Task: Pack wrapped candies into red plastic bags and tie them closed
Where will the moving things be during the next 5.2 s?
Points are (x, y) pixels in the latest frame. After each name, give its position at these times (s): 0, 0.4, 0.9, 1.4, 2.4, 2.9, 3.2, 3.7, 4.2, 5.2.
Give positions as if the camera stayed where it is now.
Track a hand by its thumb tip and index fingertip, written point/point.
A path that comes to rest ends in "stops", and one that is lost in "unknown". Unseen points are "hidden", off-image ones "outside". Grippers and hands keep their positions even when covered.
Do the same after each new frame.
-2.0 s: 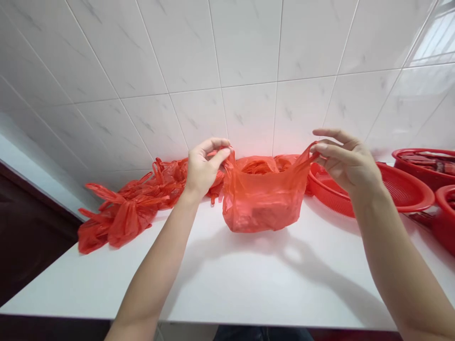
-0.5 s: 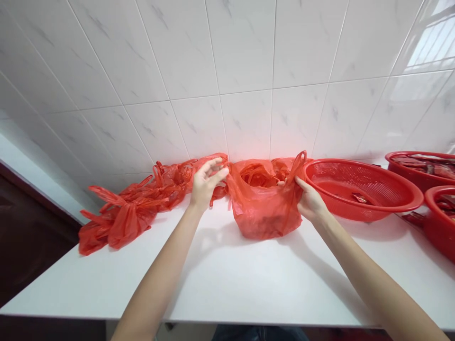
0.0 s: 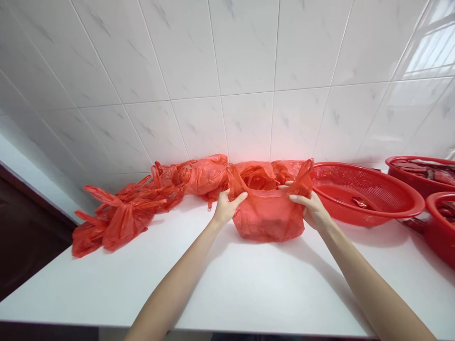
filled red plastic bag: (269, 214) (269, 213) (270, 228) (275, 234) (278, 238) (280, 239) (279, 239) (275, 234) (268, 228) (254, 221)
left hand: (250, 193)/(245, 192) (244, 183)/(243, 187) (253, 191)/(252, 195) (268, 193)/(274, 193) (272, 199)/(276, 200) (279, 214)/(280, 197) (275, 212)/(281, 203) (266, 204)/(271, 196) (253, 196)/(252, 194) (271, 198)/(272, 196)
right hand: (289, 193)/(286, 185) (297, 180)/(287, 187) (283, 186)/(289, 207) (272, 207)/(279, 215) (274, 193)/(276, 213) (278, 195)/(280, 209) (277, 196)/(277, 208) (282, 194)/(278, 202) (286, 204)/(282, 213) (265, 213)/(266, 207)

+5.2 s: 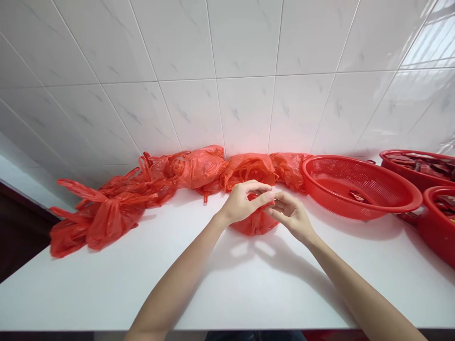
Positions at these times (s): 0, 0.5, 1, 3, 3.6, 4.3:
filled red plastic bag: (255, 218) (255, 229) (260, 230) (150, 176) (150, 163) (150, 163)
left hand: (272, 193)/(273, 191) (274, 203)/(280, 202) (292, 255)/(289, 226) (168, 148)/(161, 153) (251, 178)/(255, 166) (237, 152)/(236, 156)
right hand: (266, 210)/(266, 202) (262, 211)/(260, 196) (270, 205)/(266, 202) (277, 210)/(270, 207) (272, 216)/(263, 213) (264, 207)/(273, 185)

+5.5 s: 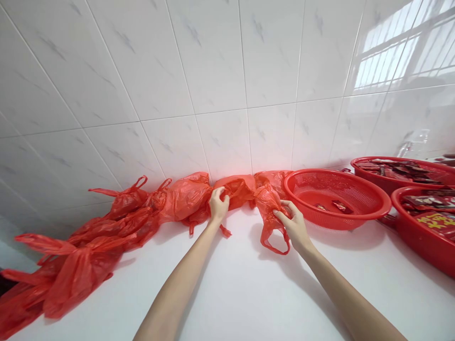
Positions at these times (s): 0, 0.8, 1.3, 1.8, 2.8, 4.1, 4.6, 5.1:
red plastic bag: (269, 208) (264, 218) (258, 225) (251, 212) (256, 233) (266, 254) stops
left hand: (225, 196)/(226, 186) (273, 235)/(263, 202) (256, 219)/(256, 206) (231, 201)/(233, 204) (245, 244)/(240, 255) (246, 261)/(251, 256) stops
right hand: (273, 209)/(276, 204) (266, 214)/(270, 210) (266, 211)/(259, 217) (274, 206)/(284, 221) (269, 216)/(288, 222) unknown

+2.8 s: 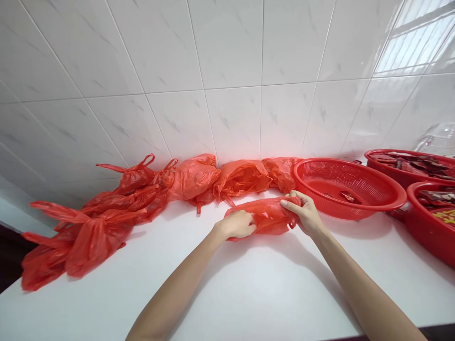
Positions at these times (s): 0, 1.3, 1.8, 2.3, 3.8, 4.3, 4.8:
red plastic bag: (264, 216) (274, 236) (274, 235) (274, 235) (274, 235) (274, 236) (269, 239)
handful of wrapped candies: (347, 197) hidden hidden hidden (347, 209) (319, 171) (263, 214)
left hand: (252, 226)/(247, 236) (255, 241)/(259, 237) (254, 239)/(258, 235) (252, 241)/(258, 236) (252, 245)/(259, 236) (252, 242)/(257, 233) (241, 231)/(241, 238)

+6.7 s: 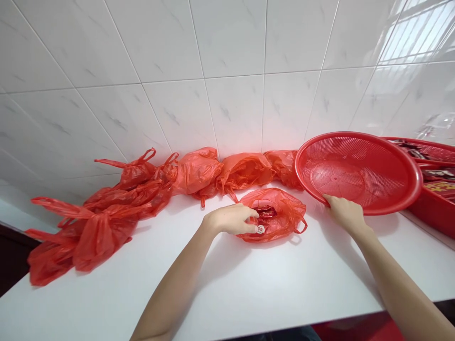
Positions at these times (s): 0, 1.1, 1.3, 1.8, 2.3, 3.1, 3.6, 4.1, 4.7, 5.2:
red plastic bag: (272, 214) (272, 200) (269, 198) (264, 218) (255, 228) (271, 227) (262, 225) (268, 209) (265, 212) (254, 204)
left hand: (259, 230)/(256, 227) (236, 186)/(242, 179) (226, 171)/(225, 160) (222, 150)/(219, 147) (258, 167)/(267, 165) (246, 176)/(253, 167) (257, 168)/(256, 157) (258, 205)/(262, 214) (264, 176)/(269, 188) (245, 168)/(244, 174)
right hand: (330, 205)/(322, 206) (308, 187)/(302, 171) (308, 169)/(304, 157) (308, 137)/(309, 132) (275, 169)/(269, 148) (258, 188)/(254, 185) (249, 175)/(265, 199) (257, 169)/(250, 181) (259, 170)/(258, 183) (256, 181)/(240, 173)

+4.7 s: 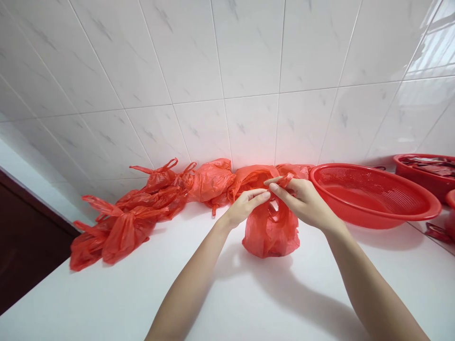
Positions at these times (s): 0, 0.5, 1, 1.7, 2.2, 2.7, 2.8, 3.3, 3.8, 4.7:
red plastic bag: (272, 228) (261, 218) (247, 209) (271, 220) (185, 176) (163, 193) (161, 189) stops
empty red plastic bag: hidden hidden hidden hidden hidden hidden hidden hidden (257, 180) (266, 187)
left hand: (273, 191)/(278, 203) (255, 181)/(255, 187) (241, 183)/(237, 189) (275, 202)/(270, 175) (177, 148)/(171, 147) (177, 172)/(170, 168) (187, 170)/(183, 162) (253, 187)/(252, 180) (250, 172)/(248, 177) (222, 185)/(225, 190)
right hand: (267, 185)/(267, 198) (265, 196)/(250, 187) (269, 211)/(258, 211) (266, 191)/(268, 204) (298, 169)/(293, 170) (291, 177)/(286, 180) (288, 179)/(284, 181) (284, 189)/(277, 185) (274, 194)/(271, 183) (316, 170)/(315, 172)

